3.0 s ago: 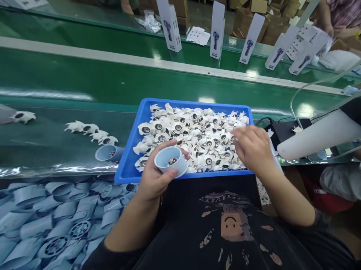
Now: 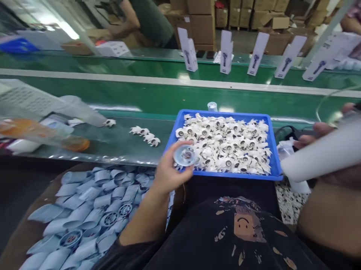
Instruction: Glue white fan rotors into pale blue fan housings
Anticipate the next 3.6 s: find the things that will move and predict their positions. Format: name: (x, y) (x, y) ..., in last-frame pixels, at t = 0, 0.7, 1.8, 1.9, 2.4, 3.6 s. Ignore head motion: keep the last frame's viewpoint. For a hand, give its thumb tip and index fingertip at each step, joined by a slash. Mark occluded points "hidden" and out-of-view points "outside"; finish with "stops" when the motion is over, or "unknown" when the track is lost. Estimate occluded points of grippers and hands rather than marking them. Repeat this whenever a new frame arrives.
left hand: (188, 162)/(185, 144) (265, 197)/(266, 178) (223, 156)/(215, 139) (223, 156)/(214, 139) (227, 170)/(232, 152) (216, 142)/(208, 125)

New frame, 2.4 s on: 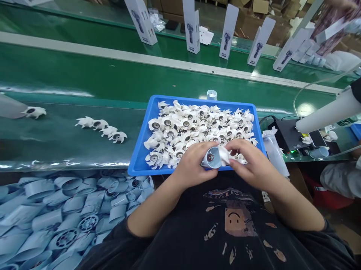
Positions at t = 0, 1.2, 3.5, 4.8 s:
left hand: (215, 164)/(220, 144) (201, 134)/(191, 115) (242, 180)/(242, 161) (193, 148)/(181, 131)
right hand: (229, 157)/(223, 150) (249, 166)/(245, 163) unknown

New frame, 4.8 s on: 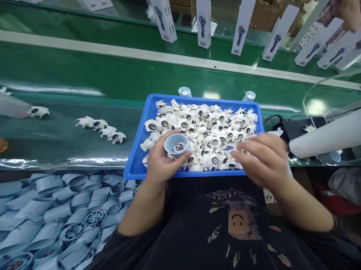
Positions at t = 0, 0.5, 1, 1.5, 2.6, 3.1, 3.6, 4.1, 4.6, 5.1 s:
left hand: (190, 152)/(177, 133) (191, 155)/(184, 136) (212, 170)/(207, 147) (213, 170)/(212, 158) (119, 92)/(109, 79) unknown
right hand: (226, 143)/(219, 139) (218, 127)/(214, 133) (218, 152)/(210, 145) (202, 173)/(200, 170) unknown

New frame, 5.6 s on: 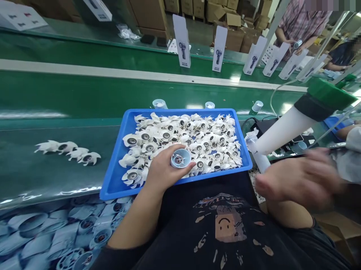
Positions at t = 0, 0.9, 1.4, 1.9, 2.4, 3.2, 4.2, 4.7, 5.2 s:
left hand: (193, 162)/(184, 150) (196, 163)/(189, 149) (188, 176)/(173, 161) (204, 184)/(199, 167) (204, 181)/(195, 163) (203, 173)/(194, 154) (195, 173)/(188, 154) (194, 170)/(191, 150) (193, 173)/(188, 151)
right hand: (243, 152)/(236, 135) (194, 142)/(198, 138) (203, 159)/(201, 157) (202, 186)/(200, 176) (203, 188)/(202, 185) (197, 192)/(195, 167) (207, 181)/(204, 173) (202, 187)/(199, 173) (207, 185)/(206, 172)

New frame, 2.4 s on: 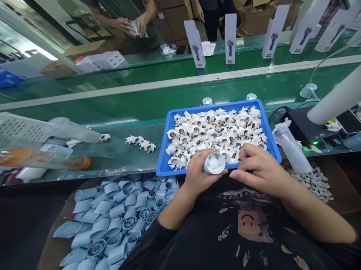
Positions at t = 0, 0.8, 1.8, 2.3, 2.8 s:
left hand: (228, 170)/(219, 152) (227, 163)/(218, 145) (220, 162)/(213, 144) (219, 159)/(216, 142) (218, 162)/(213, 142)
right hand: (225, 175)/(225, 173) (221, 178)/(219, 156) (229, 169)/(228, 162) (226, 175)/(223, 163) (230, 173)/(229, 161)

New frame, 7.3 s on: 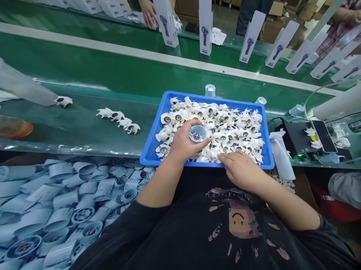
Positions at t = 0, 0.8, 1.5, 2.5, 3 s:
left hand: (210, 139)/(201, 125) (211, 152)/(204, 129) (228, 168)/(232, 155) (180, 88)/(174, 80) unknown
right hand: (225, 166)/(215, 157) (232, 158)/(225, 152) (222, 167)/(219, 164) (264, 186)/(257, 185) (253, 181)/(248, 178)

